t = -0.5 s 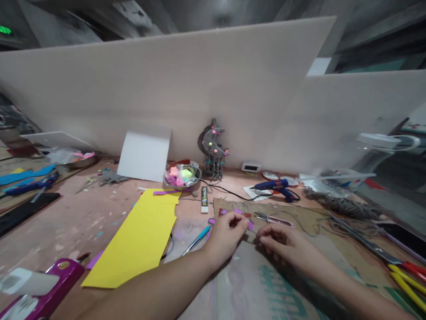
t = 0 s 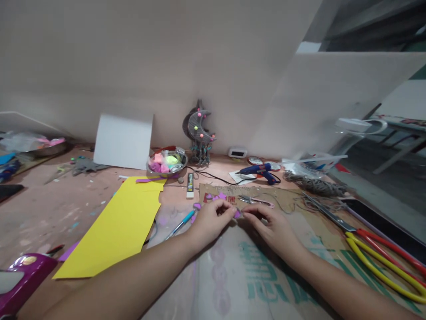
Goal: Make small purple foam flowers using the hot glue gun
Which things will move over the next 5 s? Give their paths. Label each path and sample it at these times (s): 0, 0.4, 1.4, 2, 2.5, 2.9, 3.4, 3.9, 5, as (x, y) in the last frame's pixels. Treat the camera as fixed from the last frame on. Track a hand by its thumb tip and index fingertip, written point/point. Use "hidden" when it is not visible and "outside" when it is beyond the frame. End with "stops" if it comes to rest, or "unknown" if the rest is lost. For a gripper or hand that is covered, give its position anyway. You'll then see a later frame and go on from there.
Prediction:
length of gray twine: (242, 212) (269, 197) (268, 196) (269, 197) hidden hidden hidden hidden hidden
right hand: (245, 213)/(242, 215) (245, 214)/(242, 216) (243, 215)/(244, 218) (242, 219)/(239, 216) (246, 213)/(241, 216) (247, 210)/(246, 218) (250, 208)/(243, 212) (245, 214)/(243, 216) (244, 214)/(246, 224)

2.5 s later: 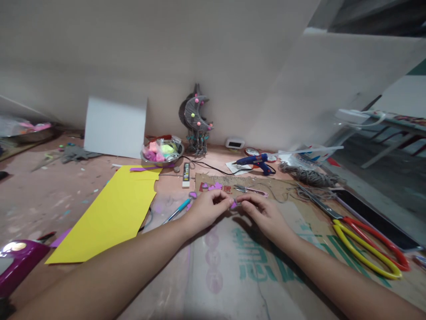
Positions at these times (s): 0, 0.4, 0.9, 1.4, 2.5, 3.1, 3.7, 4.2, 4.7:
small purple foam heart: (234, 205) (237, 200) (237, 199) (236, 198) (236, 204) (241, 215) (229, 193) stops
pink-handled thread snips: (250, 190) (250, 190) (250, 190) (250, 190) (250, 190) (253, 191) (271, 199) (297, 211) (246, 207)
length of gray twine: hidden hidden hidden hidden hidden (248, 210) (248, 208) (252, 207) (260, 187)
left hand: (233, 200)/(232, 206) (233, 195)/(234, 205) (233, 201)/(234, 206) (232, 201)/(232, 207) (235, 202)/(235, 204) (240, 212)/(240, 217) (230, 192)/(227, 198) (230, 191)/(226, 196) (231, 187)/(226, 193)
right hand: (242, 201)/(236, 204) (242, 198)/(241, 206) (245, 196)/(239, 200) (241, 202)/(239, 203) (240, 202)/(241, 211) (265, 188)/(258, 183) (274, 197)/(261, 181) (297, 210)/(279, 206) (248, 210)/(242, 211)

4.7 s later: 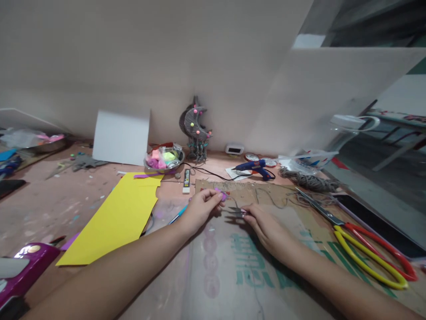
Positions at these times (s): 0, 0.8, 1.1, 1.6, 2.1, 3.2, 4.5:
small purple foam heart: (224, 197) (228, 205) (228, 206) (230, 208) (230, 206) (232, 211) (235, 212)
pink-handled thread snips: (241, 212) (244, 209) (244, 209) (244, 211) (248, 208) (246, 210) (246, 211)
length of gray twine: (256, 193) (257, 191) (257, 191) (260, 191) hidden (267, 196) (267, 196)
left hand: (227, 193)/(223, 198) (229, 202)/(227, 208) (230, 203)/(228, 210) (231, 204)/(228, 210) (231, 202)/(229, 209) (232, 208)/(229, 213) (234, 213)/(235, 214)
right hand: (245, 216)/(240, 216) (247, 213)/(242, 209) (246, 214)/(242, 209) (247, 215)/(243, 211) (251, 209)/(248, 202) (239, 212)/(236, 212) (239, 213)/(239, 219)

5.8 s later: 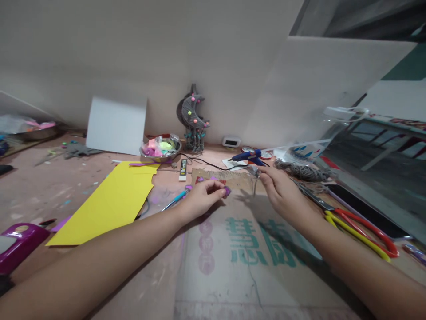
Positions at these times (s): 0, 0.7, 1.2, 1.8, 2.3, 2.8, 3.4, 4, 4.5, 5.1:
small purple foam heart: (227, 191) (236, 206) (225, 186) (227, 191) (228, 191) (229, 192) (228, 191) (228, 193) (228, 193) (222, 183)
pink-handled thread snips: (260, 173) (248, 178) (245, 190) (240, 195) (241, 195) (241, 195) (243, 193) (241, 195) (245, 191) (241, 192)
length of gray twine: (254, 188) (242, 191) (251, 186) (261, 181) stops
left hand: (228, 191)/(225, 195) (235, 205)/(235, 207) (222, 185)/(224, 186) (229, 190)/(227, 190) (231, 190)/(228, 192) (231, 190)/(228, 192) (228, 190)/(226, 192) (228, 192)/(227, 194) (228, 190)/(227, 193) (226, 180)/(221, 187)
right hand: (260, 176)/(252, 167) (251, 183)/(244, 167) (248, 195)/(239, 188) (241, 200)/(234, 191) (241, 200)/(234, 194) (242, 198)/(234, 195) (245, 197)/(237, 190) (243, 199)/(235, 191) (246, 193)/(238, 186) (244, 196)/(238, 190)

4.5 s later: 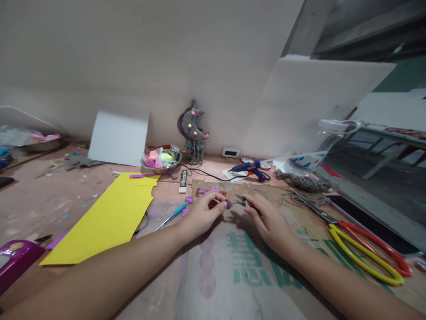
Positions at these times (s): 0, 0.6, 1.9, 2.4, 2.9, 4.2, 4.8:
small purple foam heart: (228, 204) (221, 193) (225, 195) (210, 166) (220, 186) (198, 186) (203, 185)
pink-handled thread snips: (246, 203) (242, 204) (247, 202) (236, 217) stops
left hand: (229, 202)/(227, 204) (226, 192)/(221, 199) (226, 194)/(224, 201) (214, 170)/(211, 175) (221, 191)/(219, 195) (195, 185)/(197, 187) (187, 210)/(192, 203)
right hand: (247, 204)/(238, 197) (244, 208)/(238, 201) (249, 205)/(243, 198) (242, 212)/(236, 210) (225, 193)/(221, 197) (235, 215)/(233, 227) (237, 213)/(237, 223)

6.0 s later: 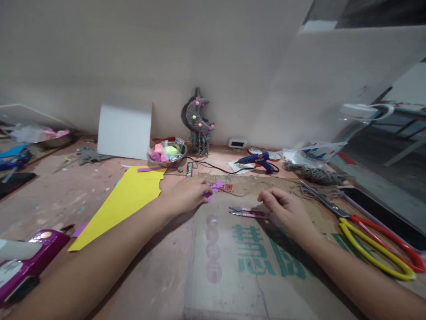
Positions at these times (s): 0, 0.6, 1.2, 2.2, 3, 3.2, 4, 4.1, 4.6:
pink-handled thread snips: (249, 212) (249, 212) (248, 214) (239, 209) (240, 205) (242, 204) (238, 212) (238, 213) (241, 216)
purple foam flower: (209, 196) (212, 189) (217, 216) hidden (212, 216) (212, 216) (212, 216) (213, 215) (201, 190)
left hand: (209, 199)/(213, 195) (210, 186)/(216, 186) (223, 207)/(220, 207) (233, 207)/(229, 208) (222, 197)/(224, 200) (214, 200)/(219, 198) (214, 214)/(215, 211) (213, 215)/(216, 213) (199, 185)/(205, 185)
right hand: (263, 193)/(261, 202) (249, 196)/(245, 192) (249, 216)/(245, 208) (242, 212)/(238, 212) (246, 207)/(237, 206) (248, 208)/(239, 203) (244, 214)/(234, 207) (242, 216)/(233, 209) (242, 197)/(239, 195)

